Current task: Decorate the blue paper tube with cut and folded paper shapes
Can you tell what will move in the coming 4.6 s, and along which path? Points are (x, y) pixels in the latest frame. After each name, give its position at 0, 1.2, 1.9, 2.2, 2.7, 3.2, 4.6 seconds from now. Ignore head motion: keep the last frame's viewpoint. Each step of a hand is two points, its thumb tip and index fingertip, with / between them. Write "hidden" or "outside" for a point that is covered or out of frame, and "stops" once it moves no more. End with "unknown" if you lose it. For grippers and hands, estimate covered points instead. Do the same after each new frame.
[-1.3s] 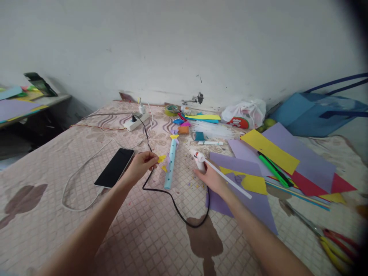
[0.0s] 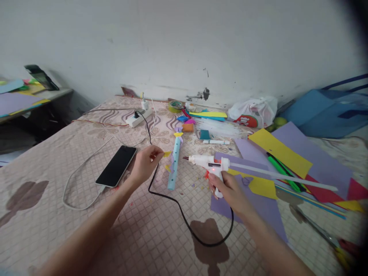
small folded yellow paper shape: (167, 154) (167, 155) (169, 155) (172, 156) stops
white hot glue gun: (210, 164) (186, 155) (194, 160) (201, 162) (205, 163) (207, 164) (195, 160)
left hand: (164, 155)/(164, 157) (166, 156)/(165, 158) (168, 156)/(168, 158) (171, 156)/(170, 159) (174, 157)/(171, 157) (175, 158)/(172, 153) (174, 155)/(172, 153)
right hand: (209, 174)/(211, 185) (187, 162)/(189, 167) (194, 169)/(200, 175) (199, 171)/(205, 179) (203, 173)/(208, 181) (205, 174)/(210, 183) (193, 169)/(196, 174)

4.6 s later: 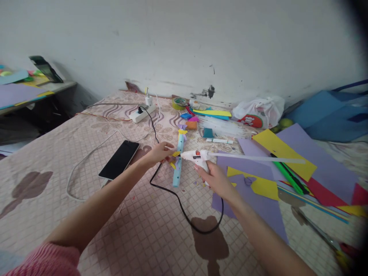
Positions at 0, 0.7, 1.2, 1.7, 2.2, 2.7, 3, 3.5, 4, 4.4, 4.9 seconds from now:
white hot glue gun: (198, 158) (210, 171) (212, 164) (207, 163) (197, 163) (233, 158) (244, 160) (215, 168) (217, 171) stops
left hand: (177, 152)/(175, 150) (178, 153)/(175, 149) (178, 153)/(176, 150) (178, 152)/(176, 150) (178, 152)/(176, 149) (179, 151)/(176, 151) (177, 151)/(174, 150) (179, 158)/(174, 149) (185, 163)/(171, 143) (182, 164)/(168, 140) (182, 164)/(166, 140)
right hand: (196, 167)/(199, 172) (209, 179)/(213, 185) (211, 172)/(211, 170) (204, 172)/(204, 172) (196, 172)/(197, 174) (227, 160)/(223, 167) (237, 163)/(231, 167) (209, 177)/(209, 180) (212, 181)/(209, 180) stops

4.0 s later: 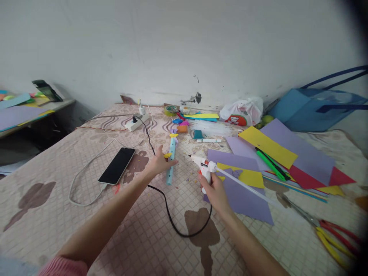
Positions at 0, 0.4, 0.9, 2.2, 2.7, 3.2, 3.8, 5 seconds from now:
white hot glue gun: (205, 166) (205, 166) (205, 167) (189, 144) (187, 143) (190, 140) (192, 148) (197, 151)
left hand: (177, 162)/(164, 146) (175, 163)/(161, 143) (174, 164)/(158, 144) (170, 167)/(157, 147) (170, 167)/(158, 147) (169, 167)/(156, 147) (169, 167)/(156, 147) (167, 165)/(155, 146)
right hand: (199, 175)/(199, 175) (201, 175)/(200, 175) (200, 176)/(199, 175) (185, 149)/(186, 153) (183, 149)/(185, 153) (185, 143)/(185, 146) (187, 152)/(188, 156) (192, 156)/(193, 161)

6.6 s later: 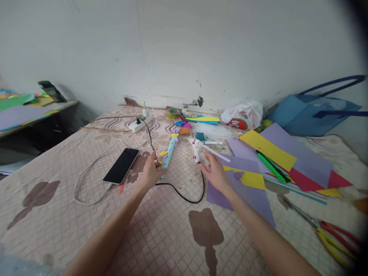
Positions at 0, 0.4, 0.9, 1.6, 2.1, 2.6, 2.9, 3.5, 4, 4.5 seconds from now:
light blue decorated paper tube: (168, 157) (162, 155) stops
purple paper sheet with yellow cutouts: (239, 186) (239, 186) (239, 186) (236, 184) (234, 186) (233, 170) (230, 168) (225, 165) (223, 159) (222, 158)
left hand: (166, 169)/(157, 151) (158, 168)/(153, 149) (163, 165)/(155, 155) (205, 194)/(210, 182) (225, 209)/(233, 201) (235, 199)/(234, 187) (239, 201)/(233, 185) unknown
right hand: (202, 164)/(203, 153) (236, 184)/(236, 173) (245, 187)/(242, 182) (238, 175)/(234, 170) (236, 158)/(237, 158) unknown

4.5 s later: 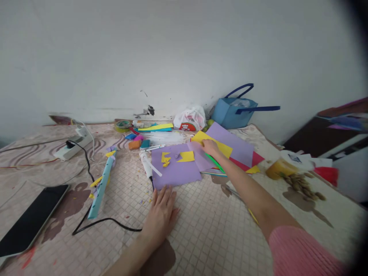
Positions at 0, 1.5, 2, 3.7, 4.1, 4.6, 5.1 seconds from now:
left hand: (174, 208)/(177, 194) (181, 219)/(187, 208) (180, 217)/(186, 207) (209, 205)/(214, 196) (213, 204)/(215, 194) (207, 196)/(211, 188) (215, 187)/(217, 179)
right hand: (200, 145)/(201, 141) (228, 171)/(230, 166) (234, 163)/(232, 162) (232, 170)/(231, 169) (229, 171)/(232, 173) (229, 170)/(227, 170) (231, 172)/(227, 170)

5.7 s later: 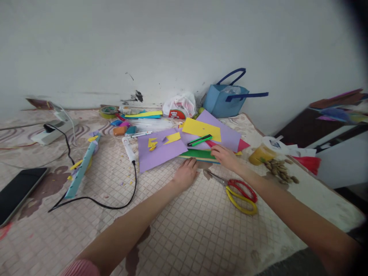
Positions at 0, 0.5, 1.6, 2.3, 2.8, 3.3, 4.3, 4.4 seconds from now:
green paper sheet: (199, 154) (199, 154) (199, 154) (199, 154) (205, 154) (207, 155) (245, 110) (245, 90)
left hand: (198, 172)/(199, 164) (198, 172)/(199, 164) (183, 155)/(188, 151) (198, 154)/(200, 154) (199, 150)/(199, 150) (200, 152)/(203, 152) unknown
right hand: (215, 155)/(210, 157) (213, 158)/(210, 158) (213, 155)/(213, 159) (214, 158)/(213, 161) (215, 156)/(215, 160) (215, 157)/(213, 159) (260, 83)/(269, 89) (260, 63)/(267, 68)

